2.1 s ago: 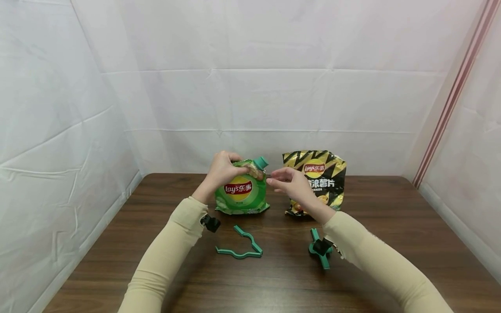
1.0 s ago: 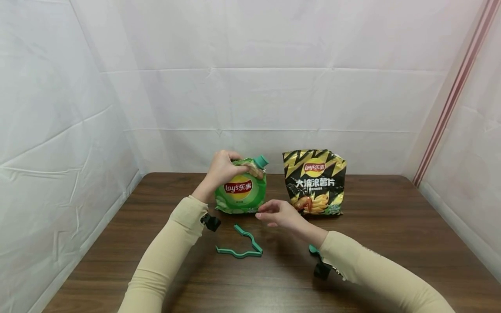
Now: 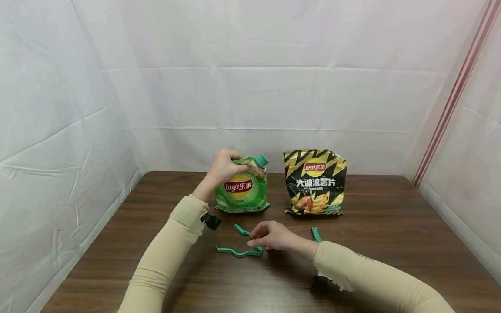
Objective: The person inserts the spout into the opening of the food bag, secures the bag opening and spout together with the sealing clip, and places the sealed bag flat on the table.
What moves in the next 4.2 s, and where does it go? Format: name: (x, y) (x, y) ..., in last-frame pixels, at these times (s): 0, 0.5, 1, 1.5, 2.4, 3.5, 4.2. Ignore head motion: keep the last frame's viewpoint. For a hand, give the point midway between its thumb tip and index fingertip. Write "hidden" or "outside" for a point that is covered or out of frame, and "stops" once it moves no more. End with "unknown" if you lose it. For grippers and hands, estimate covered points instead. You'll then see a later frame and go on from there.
teal hinged sealing clip: (244, 245) (244, 245) (244, 245) (241, 244) (248, 231) (266, 210) (273, 190)
right hand: (245, 236) (245, 245) (248, 248) (249, 247) (258, 236) (276, 221) (282, 204)

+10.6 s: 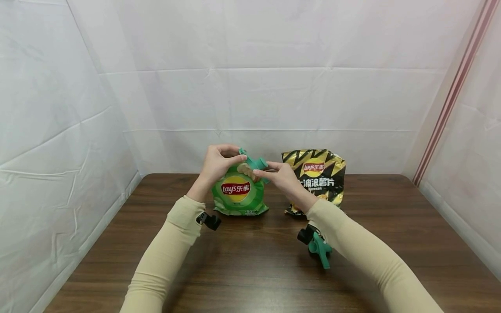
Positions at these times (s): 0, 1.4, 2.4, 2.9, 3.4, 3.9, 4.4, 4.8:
left hand: (241, 155) (242, 153) (240, 154) (239, 152) (237, 153) (217, 152) (214, 165) (214, 172)
right hand: (250, 168) (250, 168) (249, 167) (249, 167) (251, 169) (252, 183) (250, 190) (250, 191)

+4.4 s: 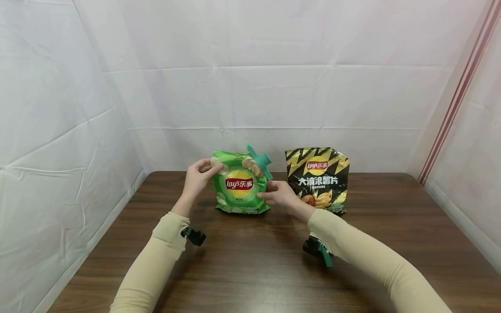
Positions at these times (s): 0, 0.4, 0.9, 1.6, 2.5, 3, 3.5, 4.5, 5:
teal hinged sealing clip: (260, 163) (260, 162) (261, 161) (262, 160) (262, 166) (261, 171) stops
teal capped spout: (265, 159) (266, 159) (266, 157) (266, 157) (266, 165) (265, 169) (264, 173) stops
left hand: (217, 163) (217, 170) (222, 185) (217, 188) (216, 188) (215, 188) (216, 187) stops

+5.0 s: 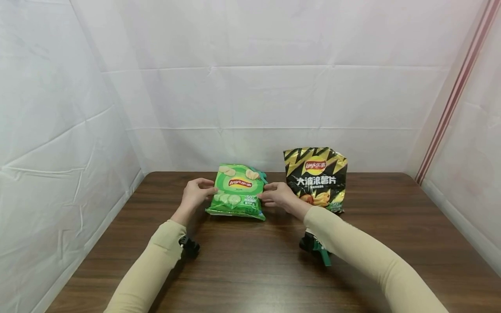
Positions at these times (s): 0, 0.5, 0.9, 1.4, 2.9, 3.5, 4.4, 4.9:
left hand: (213, 185) (216, 181) (227, 181) (245, 185) (287, 208) (291, 210) (288, 207) (287, 205)
right hand: (256, 189) (259, 191) (265, 190) (282, 191) (319, 224) (319, 236) (318, 239) (316, 235)

